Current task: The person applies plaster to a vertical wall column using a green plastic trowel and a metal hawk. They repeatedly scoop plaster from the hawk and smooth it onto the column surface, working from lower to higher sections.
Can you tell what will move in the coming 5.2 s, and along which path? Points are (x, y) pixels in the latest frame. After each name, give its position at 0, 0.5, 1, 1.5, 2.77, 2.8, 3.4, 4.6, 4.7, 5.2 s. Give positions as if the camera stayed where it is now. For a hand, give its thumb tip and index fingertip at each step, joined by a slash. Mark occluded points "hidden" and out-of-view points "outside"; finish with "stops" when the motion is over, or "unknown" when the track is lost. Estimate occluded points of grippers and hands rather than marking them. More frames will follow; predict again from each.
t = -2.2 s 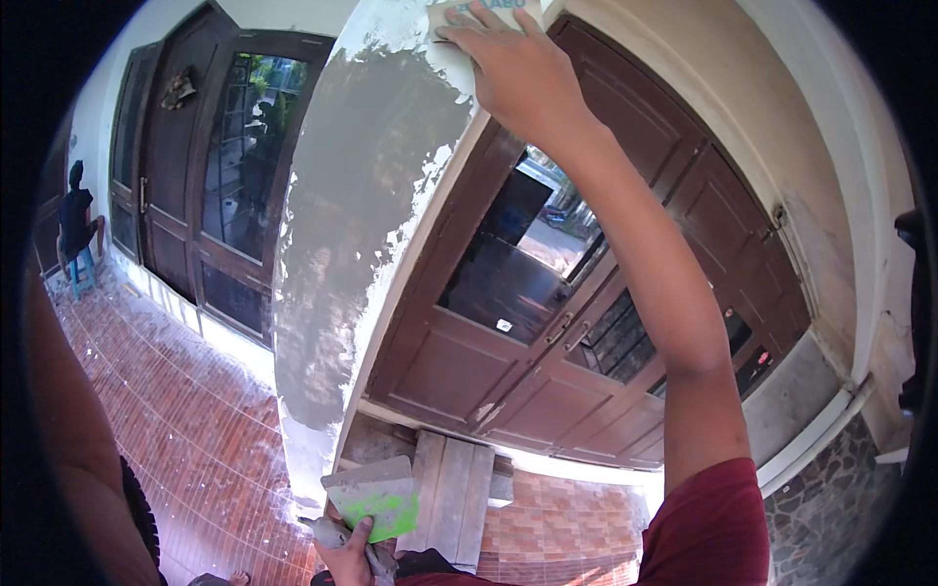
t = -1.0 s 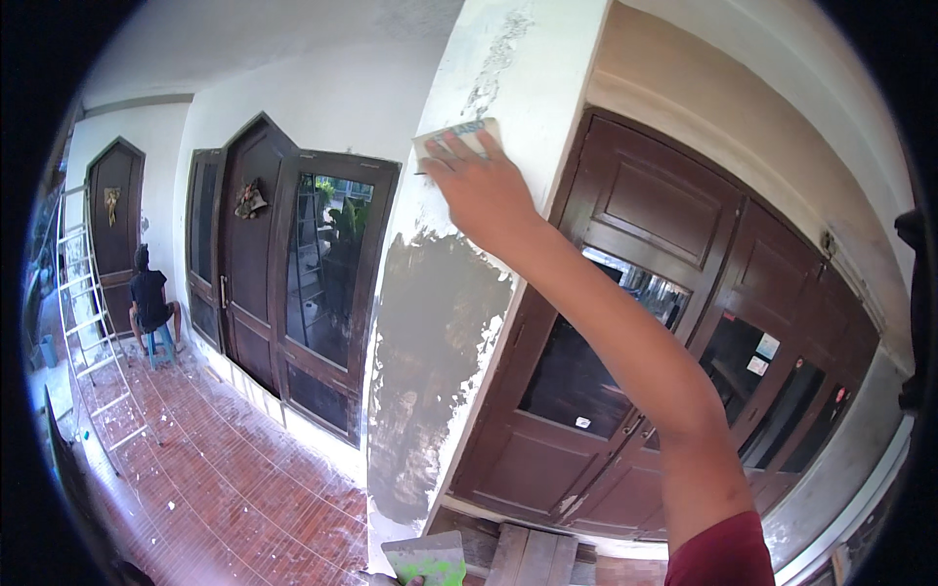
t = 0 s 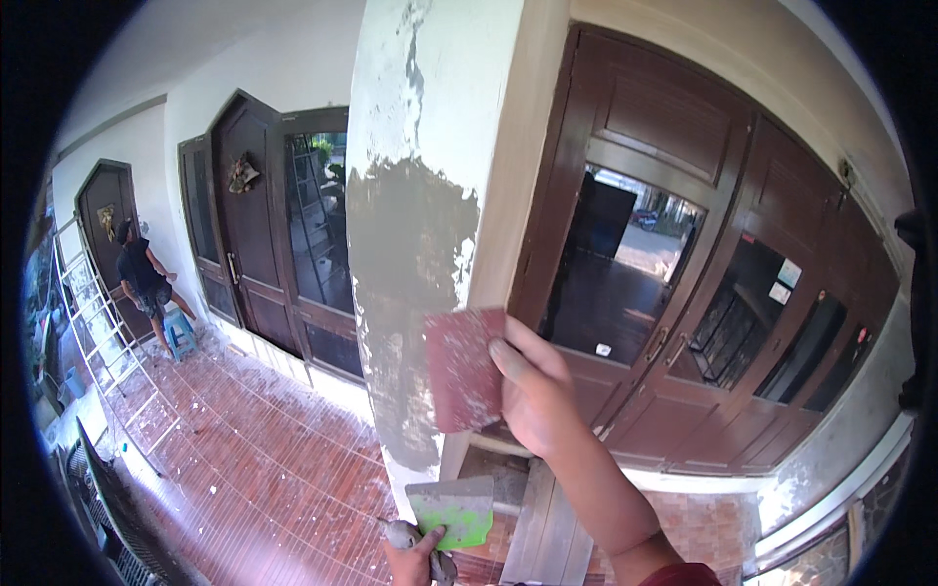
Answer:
folded red-brown sandpaper sheet: (465, 369) (498, 482) (520, 487) (538, 446) (554, 360) (555, 343) (437, 95) (359, 112) (381, 26) (376, 65)
green plastic scraper: (451, 513) (467, 520) (463, 532) (462, 533) (417, 533) stops
crumpled gray rag: (406, 536) (410, 530) (417, 527) (405, 535) (365, 542) stops
left hand: (439, 531)/(428, 534) (447, 530)/(434, 533) (459, 538)/(437, 538) (438, 541)/(422, 532) (401, 549)/(388, 528) (400, 549)/(387, 528) (404, 549)/(391, 528) (401, 551)/(392, 538) stops
right hand: (496, 340)/(470, 316) (512, 488)/(501, 480) (535, 479)/(524, 469) (559, 436)/(551, 423) (545, 364)/(553, 339) (552, 341)/(555, 317) (449, 133)/(424, 115) (370, 112)/(365, 107) (376, 56)/(369, 50) (406, 71)/(373, 84)

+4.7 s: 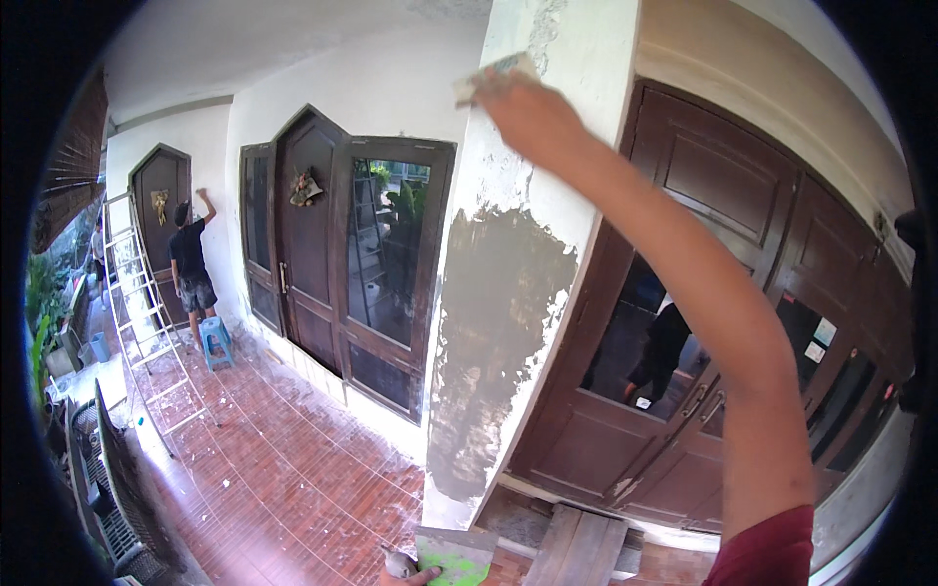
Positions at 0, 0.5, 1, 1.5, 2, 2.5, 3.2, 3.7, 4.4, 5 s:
folded red-brown sandpaper sheet: (495, 78) (483, 113) (554, 121) (594, 164) (572, 190) (588, 82) (533, 106) (496, 85) (474, 159) (551, 160)
green plastic scraper: (454, 557) (456, 554) (459, 555) (457, 552) (452, 551) (452, 551) (444, 550) (437, 552) stops
crumpled gray rag: (399, 563) (399, 564) (405, 560) (402, 558) (396, 557) (397, 557) (388, 561) (383, 565) (377, 562) (382, 557)
left hand: (435, 572)/(428, 557) (437, 572)/(430, 557) (439, 568)/(428, 554) (437, 568)/(425, 555) (434, 567)/(421, 555) (434, 564)/(421, 556) (426, 568)/(415, 555) (420, 576)/(407, 558) (415, 568)/(398, 558) (419, 563)/(409, 553)
right hand: (490, 106)/(482, 98) (510, 123)/(478, 130) (585, 160)/(549, 152) (603, 222)/(583, 205) (598, 208)/(568, 205) (602, 139)/(572, 130) (564, 115)/(526, 114) (519, 117)/(489, 117) (473, 181)/(469, 172) (567, 184)/(550, 172)

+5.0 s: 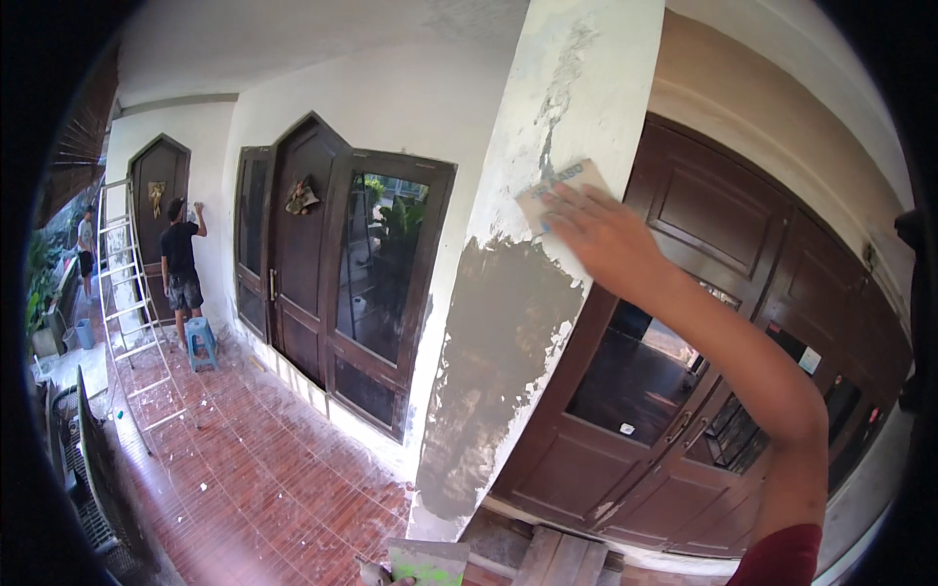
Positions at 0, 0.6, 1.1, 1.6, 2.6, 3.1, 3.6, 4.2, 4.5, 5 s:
folded red-brown sandpaper sheet: (563, 195) (608, 240) (529, 200) (585, 220) (531, 82) (483, 200) (505, 201) (595, 194) (574, 226) (562, 221)
green plastic scraper: (427, 563) (425, 558) (436, 558) (445, 566) (435, 564) (437, 569) (435, 571) (434, 576) (433, 571) (460, 580)
crumpled gray rag: (372, 573) (371, 565) (384, 565) (391, 572) (381, 574) (382, 579) (381, 580) (380, 585) (378, 581) (404, 585)
left hand: (410, 579)/(399, 569) (410, 574)/(404, 570) (417, 574)/(408, 564) (427, 581)/(418, 562) (418, 585)/(408, 576) outside/(411, 582) outside/(409, 578) outside/(408, 580) outside/(404, 577) outside/(431, 582)
right hand: (577, 220)/(561, 206) (617, 282)/(598, 261) (524, 236)/(509, 219) (595, 256)/(564, 239) (536, 111)/(505, 93) (484, 231)/(470, 215) (496, 244)/(484, 229) (589, 237)/(575, 221) (568, 266)/(552, 244) (552, 262)/(540, 240)

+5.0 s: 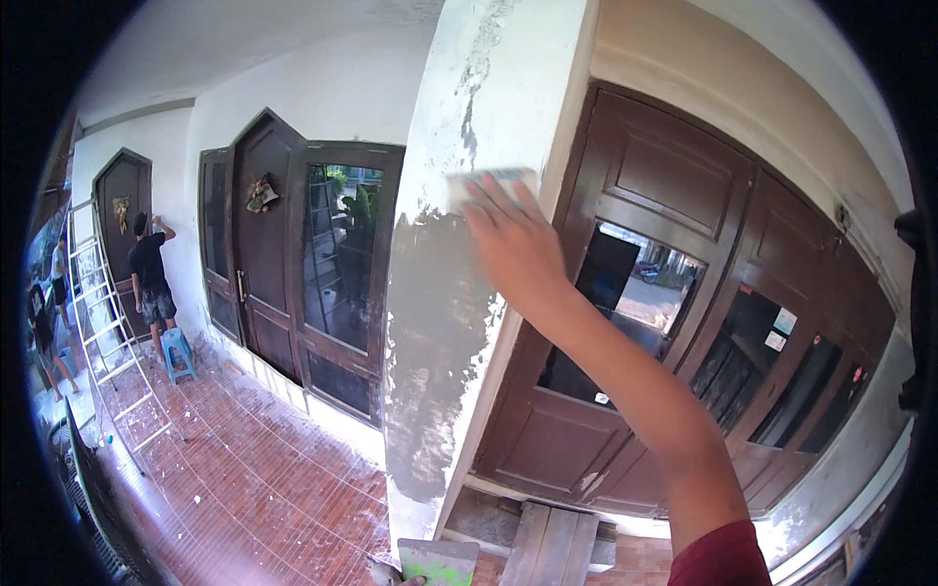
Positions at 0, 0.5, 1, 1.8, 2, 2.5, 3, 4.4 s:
folded red-brown sandpaper sheet: (492, 189) (409, 148) (512, 180) (526, 127) (432, 97) (538, 114) (470, 75) (456, 5)
green plastic scraper: (437, 563) (419, 559) (411, 559) (420, 553) (411, 550) (417, 552) (410, 553) hidden
crumpled gray rag: (383, 571) (368, 570) (360, 568) hidden hidden hidden hidden hidden
left hand: (422, 579)/(409, 567) (400, 576)/(389, 565) (393, 577)/(382, 561) (402, 573)/(396, 565) (395, 574)/(391, 563) (400, 578)/(395, 568) (395, 577)/(393, 568) (401, 568)/(393, 558)
right hand: (485, 231)/(471, 210) (406, 187)/(396, 171) (517, 217)/(494, 194) (529, 166)/(506, 143) (448, 120)/(423, 101) (545, 146)/(526, 119) (482, 105)/(454, 76) (459, 32)/(442, 15)

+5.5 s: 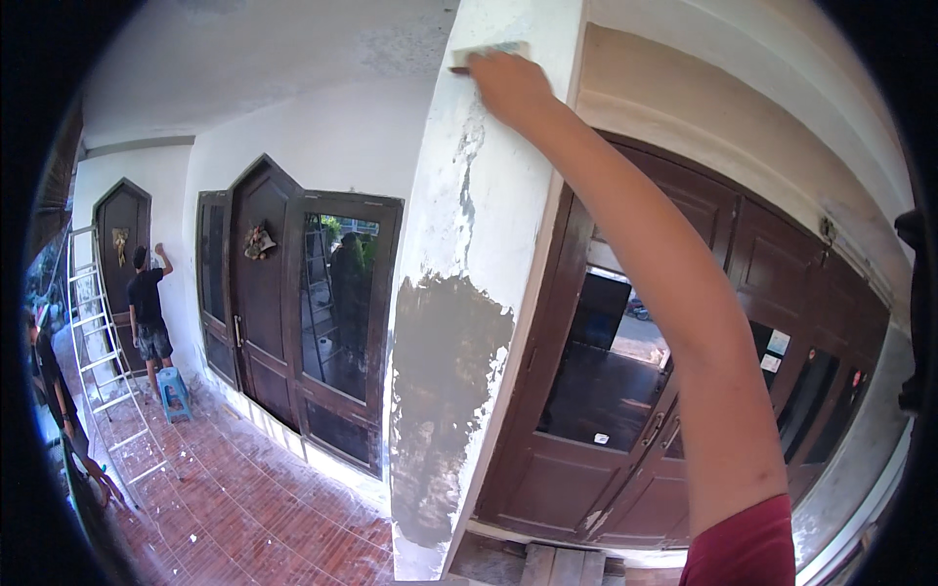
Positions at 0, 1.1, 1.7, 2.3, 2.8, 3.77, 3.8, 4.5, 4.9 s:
folded red-brown sandpaper sheet: (490, 56) (539, 507) outside outside outside outside outside outside outside
green plastic scraper: hidden outside (503, 582) (503, 583) outside (528, 567) (526, 567) (525, 584) (552, 569)
right hand: (492, 78)/(477, 66) (549, 503)/(548, 493) outside outside outside (545, 576)/(535, 579) (542, 575)/(532, 579) outside/(528, 581) (575, 573)/(554, 565)

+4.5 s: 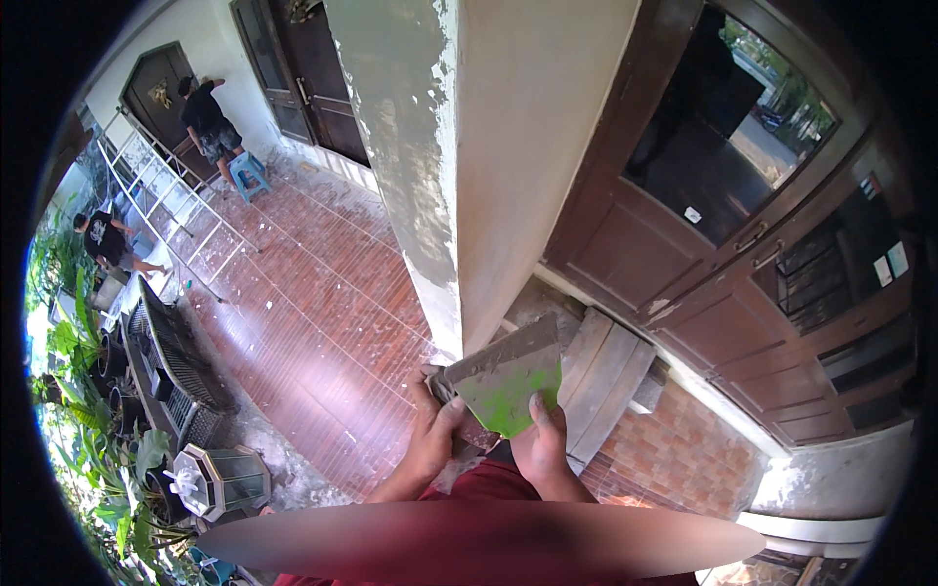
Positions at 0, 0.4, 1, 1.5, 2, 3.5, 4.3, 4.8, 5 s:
folded red-brown sandpaper sheet: (476, 431) (509, 420) (492, 419) (512, 402) (563, 420) (481, 362) (508, 384) (517, 362) (518, 365)
green plastic scraper: (509, 377) (551, 368) (536, 377) (590, 367) (569, 361) (561, 341) (572, 352) stops
crumpled gray rag: (441, 388) (460, 408) (467, 380) (480, 375) (532, 401) (517, 408) (523, 403) (512, 400) (516, 400)
left hand: (457, 398)/(433, 360) (469, 412)/(477, 387) (501, 406)/(505, 404) (487, 412)/(495, 404) (544, 446)/(540, 430) (486, 395)/(492, 369) (533, 426)/(526, 394) (507, 407)/(509, 385) (511, 409)/(516, 387)
right hand: (535, 398)/(518, 372) (575, 390)/(559, 361) (562, 400)/(548, 373) (593, 388)/(574, 379) (500, 417)/(511, 401) (546, 368)/(531, 363) (560, 370)/(535, 368) stops

